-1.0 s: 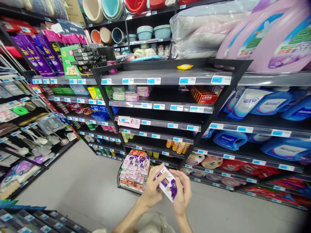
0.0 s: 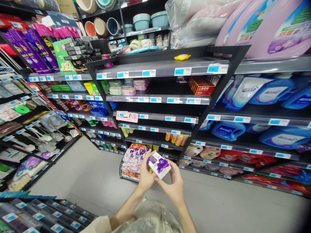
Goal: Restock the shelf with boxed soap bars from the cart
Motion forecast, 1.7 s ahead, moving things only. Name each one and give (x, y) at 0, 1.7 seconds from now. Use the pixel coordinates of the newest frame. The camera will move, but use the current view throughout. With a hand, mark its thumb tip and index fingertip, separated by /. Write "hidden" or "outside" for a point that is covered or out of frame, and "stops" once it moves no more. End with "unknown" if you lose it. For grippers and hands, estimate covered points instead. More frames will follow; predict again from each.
white and purple soap box: (159, 164) (197, 156)
left hand: (163, 170)/(153, 152) (203, 164)/(202, 153)

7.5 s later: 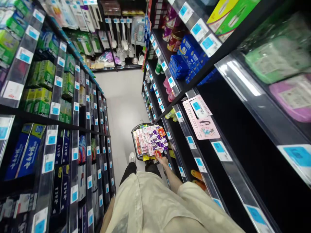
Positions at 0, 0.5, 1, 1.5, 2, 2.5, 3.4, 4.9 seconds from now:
red soap box: (158, 155) (136, 157) (170, 185) outside outside outside outside outside
right hand: (157, 155)/(159, 156) (138, 161)/(140, 164) (185, 191)/(171, 191) outside outside outside outside outside

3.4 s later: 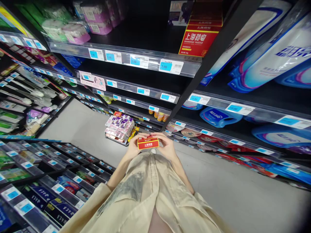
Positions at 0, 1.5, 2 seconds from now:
red soap box: (148, 143) (146, 138) (139, 112)
left hand: (149, 148)/(146, 139) (143, 139)/(142, 132) (134, 114)/(132, 106)
right hand: (152, 144)/(152, 137) (153, 138)/(153, 137) (158, 137)/(157, 136)

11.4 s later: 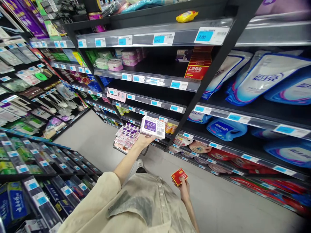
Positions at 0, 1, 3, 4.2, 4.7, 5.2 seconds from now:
red soap box: (179, 177) (179, 177) (173, 171) (162, 150) (159, 151) (158, 147)
white and purple soap box: (153, 127) (153, 127) (185, 58) hidden hidden (185, 55)
left hand: (156, 138)/(161, 123) (155, 136)/(160, 121) (182, 60)/(180, 55) (153, 141)/(157, 135) (157, 148)/(162, 141) (152, 137)/(155, 135)
right hand: (179, 175)/(178, 176) (179, 175)/(178, 176) (171, 164)/(172, 167) (163, 138)/(161, 140) unknown

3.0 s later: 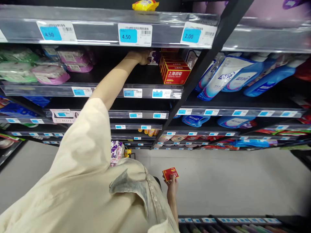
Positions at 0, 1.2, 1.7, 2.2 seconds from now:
red soap box: (170, 174) (155, 159) (153, 163) (149, 158)
left hand: (153, 61)/(149, 56) (146, 161)/(148, 151) (155, 168)/(157, 157) (145, 158)/(145, 151)
right hand: (170, 173)/(171, 175) (156, 153)/(153, 154) unknown

